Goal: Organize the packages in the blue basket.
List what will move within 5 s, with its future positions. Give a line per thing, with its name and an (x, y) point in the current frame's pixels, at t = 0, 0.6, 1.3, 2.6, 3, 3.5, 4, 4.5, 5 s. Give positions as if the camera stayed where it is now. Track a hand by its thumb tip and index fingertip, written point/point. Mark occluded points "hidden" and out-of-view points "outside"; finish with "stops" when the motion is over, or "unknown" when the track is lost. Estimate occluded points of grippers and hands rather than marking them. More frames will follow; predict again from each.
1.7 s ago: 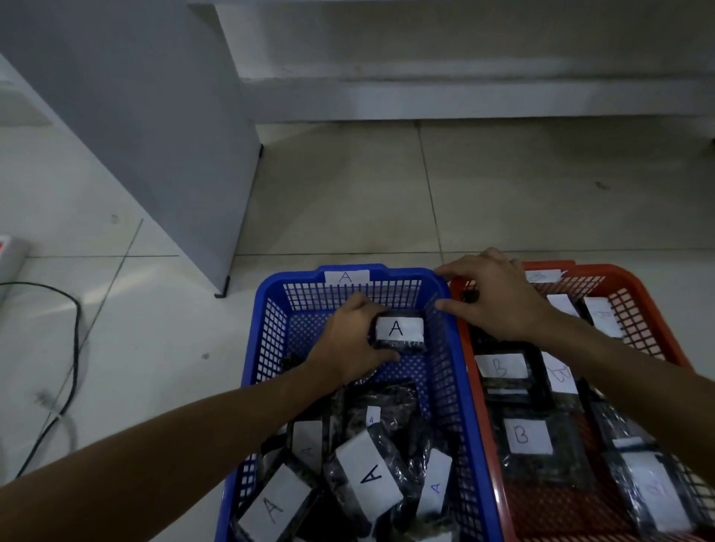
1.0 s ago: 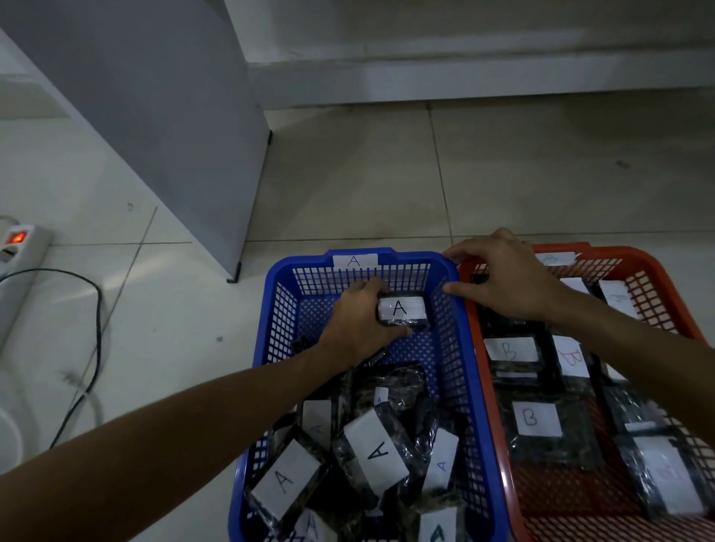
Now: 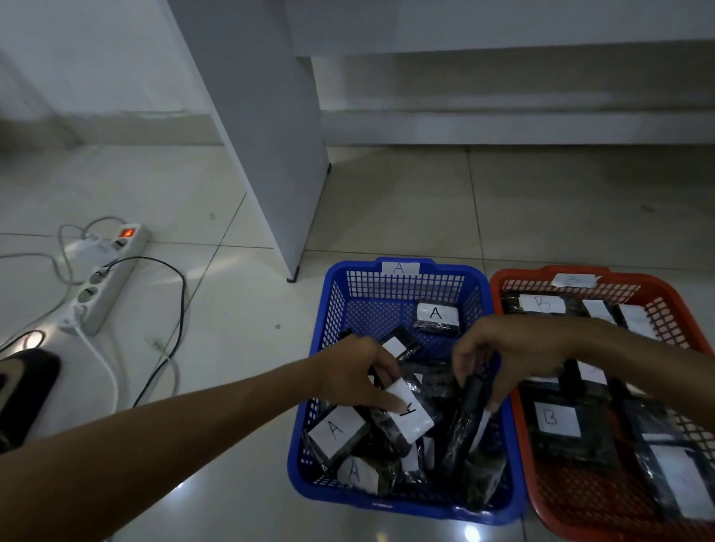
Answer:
flat black package, small blue A label: (469, 425) (410, 307) (381, 312) hidden hidden (387, 312) (383, 310) (375, 313) (373, 308)
shiny wrapped black package, tiny label: (432, 380) (432, 380) (432, 380) (446, 325) (436, 308) (431, 313) (426, 310) (421, 309) (428, 306)
black package, large label with bold black A: (408, 411) (426, 402) (426, 402) (426, 402) (426, 402) (426, 402) (426, 402) (426, 402) (428, 392)
left hand: (405, 403)/(401, 387) (387, 333)/(377, 273) (365, 323)/(372, 298) (420, 328)/(426, 298) (417, 303)/(411, 283) (380, 333)/(390, 294) (376, 331)/(385, 289) (380, 335)/(386, 305) (377, 395)/(376, 352)
right hand: (484, 406)/(459, 383) (435, 303)/(433, 300) (400, 308)/(408, 303) (475, 362)/(441, 301) (453, 344)/(450, 287) (445, 341)/(447, 294) (435, 334)/(438, 293) (427, 336)/(425, 304) (428, 420)/(415, 378)

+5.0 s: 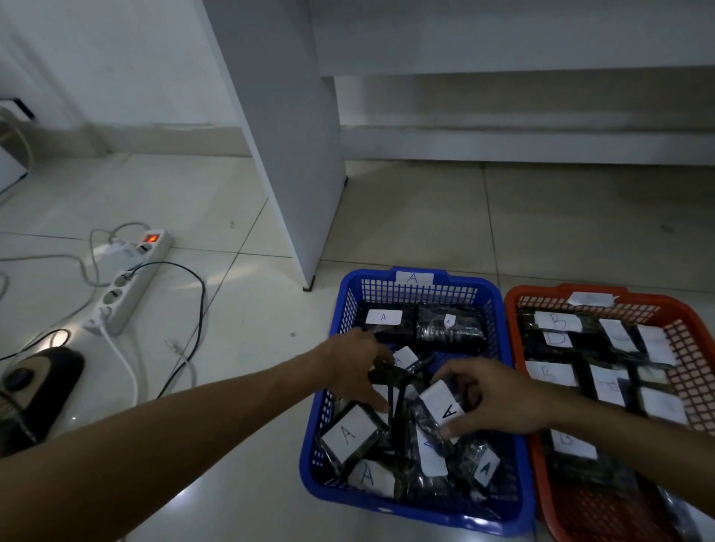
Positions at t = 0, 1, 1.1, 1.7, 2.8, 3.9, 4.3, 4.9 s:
black package, large label with bold black A: (442, 406) (450, 352) (452, 342) (438, 321) (447, 323) (467, 307) stops
narrow black package, blue A label: (383, 398) (363, 343) (366, 331) (376, 308) (391, 306) (383, 304) stops
small black package, green A label: (484, 466) (484, 466) (484, 466) (484, 466) (484, 466) (484, 466) (484, 466) (483, 448)
left hand: (391, 407)/(390, 364) (363, 317)/(366, 308) (362, 320)/(359, 301) (376, 297)/(384, 279) (393, 319)/(405, 297) (463, 326)/(465, 295) (461, 327)/(462, 293) (440, 438)/(428, 409)
right hand: (443, 433)/(430, 391) (450, 356)/(444, 344) (451, 347)/(446, 336) (439, 330)/(441, 323) (449, 336)/(454, 306) (472, 328)/(476, 293) (473, 326)/(483, 289) (485, 486)/(473, 428)

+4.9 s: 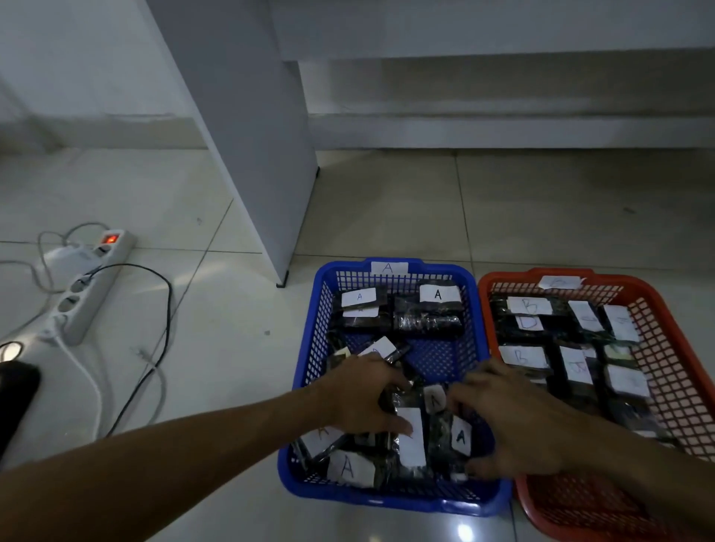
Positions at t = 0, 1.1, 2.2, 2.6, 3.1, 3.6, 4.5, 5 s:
black package, long label with blue A: (410, 436) (365, 348) (359, 360) (363, 372) (379, 371) (407, 397) (445, 353) (452, 364)
small black package, green A label: (459, 436) (427, 346) (432, 349) (432, 349) (432, 349) (432, 349) hidden hidden
shiny narrow package, bold blue A label: (369, 391) (369, 391) (369, 391) (369, 391) (369, 391) (369, 391) (369, 391) (425, 370)
thick black box package, red A label: hidden (409, 445) (409, 449) (414, 434) (444, 407) (484, 368) (529, 384) (534, 387)
left hand: (417, 429)/(405, 400) (357, 325)/(361, 319) (348, 338)/(357, 326) (350, 354)/(355, 340) (374, 365)/(369, 348) (388, 399)/(415, 352) (436, 337)/(420, 326) (433, 345)/(411, 347)
right hand: (461, 474)/(450, 417) (431, 404)/(426, 374) (413, 488)/(385, 404) (416, 467)/(390, 383) (453, 451)/(419, 374) (494, 404)/(464, 339) (543, 429)/(516, 343) (545, 431)/(522, 345)

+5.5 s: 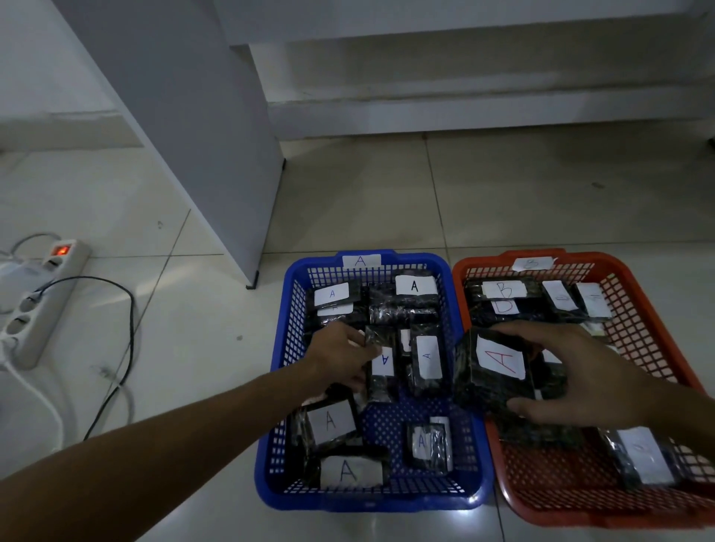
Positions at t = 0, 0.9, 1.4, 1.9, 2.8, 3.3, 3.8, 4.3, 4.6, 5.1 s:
shiny narrow package, bold blue A label: (382, 363) (376, 377) stops
thick black box package, red A label: (497, 365) (477, 362) (435, 354) (448, 351) (450, 351) (451, 351) (447, 354) (412, 377) (417, 385) (447, 370)
wide shiny black package, blue A label: hidden (353, 353) (357, 345) (354, 356) (356, 353) (354, 355) (349, 357) (336, 372) stops
small black package, red A label: hidden hidden hidden hidden (301, 428) (301, 428) (301, 428) (301, 428) (299, 427) (336, 408)
left hand: (380, 349)/(368, 354) (362, 333)/(360, 320) (361, 359)/(338, 337) (347, 379)/(333, 348) (336, 371)/(356, 335) (338, 372)/(346, 344) (342, 376)/(344, 338) (320, 426)/(327, 363) (288, 478)/(316, 381) (325, 445)/(348, 374)
right hand: (510, 410)/(482, 337) (489, 407)/(460, 331) (446, 392)/(421, 324) (460, 394)/(435, 323) (463, 392)/(437, 321) (460, 393)/(436, 322) (459, 395)/(433, 324) (425, 419)/(394, 341) (430, 425)/(399, 350) (461, 412)/(429, 336)

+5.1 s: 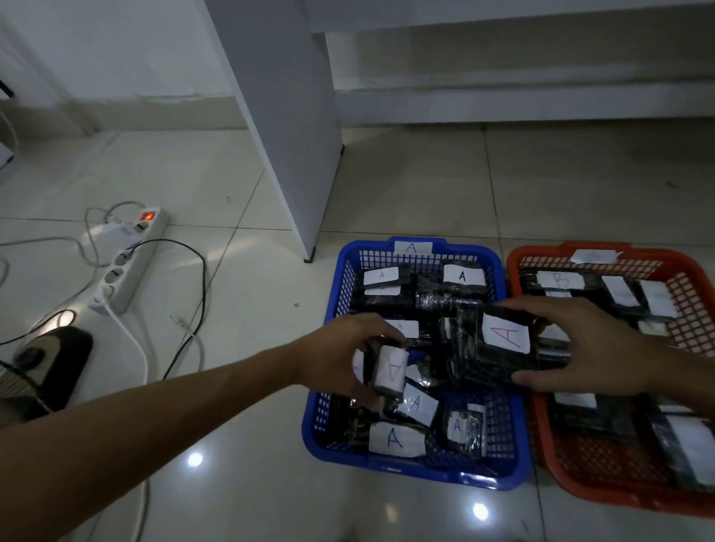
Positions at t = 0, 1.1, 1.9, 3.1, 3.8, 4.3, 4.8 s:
thick black box package, red A label: (504, 341) (500, 329) (519, 331) (483, 349) (483, 341) (514, 316) (527, 309)
wide shiny black package, blue A label: (404, 331) (404, 331) (404, 331) (391, 345) (388, 343) (449, 405) (463, 432)
small black package, red A label: (390, 370) (450, 420) (450, 420) hidden hidden hidden hidden
long flat black package, blue A label: hidden (354, 370) (363, 388) (465, 443) (465, 443) (465, 443) hidden
left hand: (379, 400)/(403, 341) (349, 341)/(375, 330) (356, 365)/(374, 360) (371, 356)/(391, 331) (375, 364)/(373, 328) (434, 429)/(434, 396) (437, 351)/(420, 328)
right hand: (515, 380)/(487, 308) (513, 370)/(486, 299) (530, 374)/(505, 303) (493, 384)/(471, 322) (494, 375)/(473, 319) (529, 342)/(508, 294) (541, 337)/(524, 289)

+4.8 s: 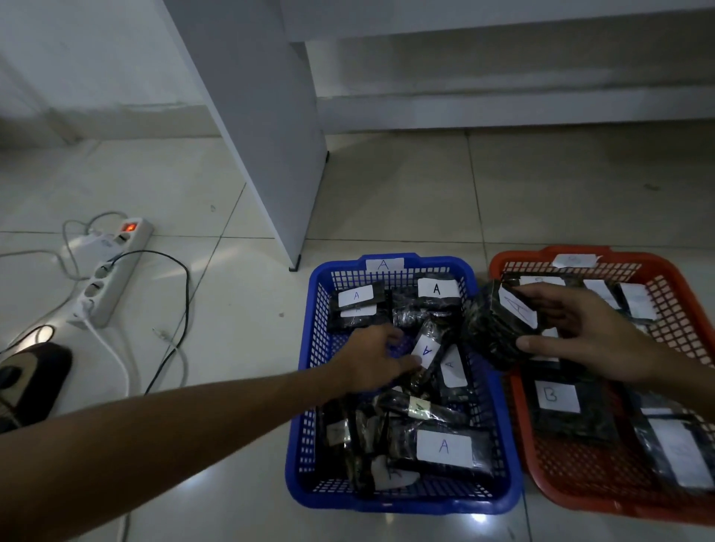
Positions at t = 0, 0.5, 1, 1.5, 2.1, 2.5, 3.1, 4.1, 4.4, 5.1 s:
flat black package, small blue A label: (360, 314) (360, 314) (360, 314) (360, 314) (360, 314) (360, 314) (360, 314) (381, 299) (369, 289) (370, 299)
shiny narrow package, bold blue A label: (426, 350) (444, 349) (452, 345) stops
thick black box package, red A label: (506, 317) (536, 328) (494, 333) (372, 336) (366, 339) (367, 345) (356, 330) stops
left hand: (421, 360)/(404, 336) (434, 361)/(432, 364) (425, 339)/(417, 335) (305, 315)/(308, 307) (329, 303)/(333, 297) (330, 303)/(332, 296) (328, 303)/(332, 298) (372, 355)/(378, 266) (386, 333)/(369, 251) (355, 340)/(333, 276)
right hand: (520, 346)/(503, 297) (550, 361)/(535, 304) (504, 368)/(488, 304) (380, 368)/(373, 313) (357, 372)/(383, 317) (393, 363)/(362, 317) (360, 358)/(380, 309) (394, 292)/(385, 288) (380, 288)/(370, 288) (392, 318)/(383, 286)

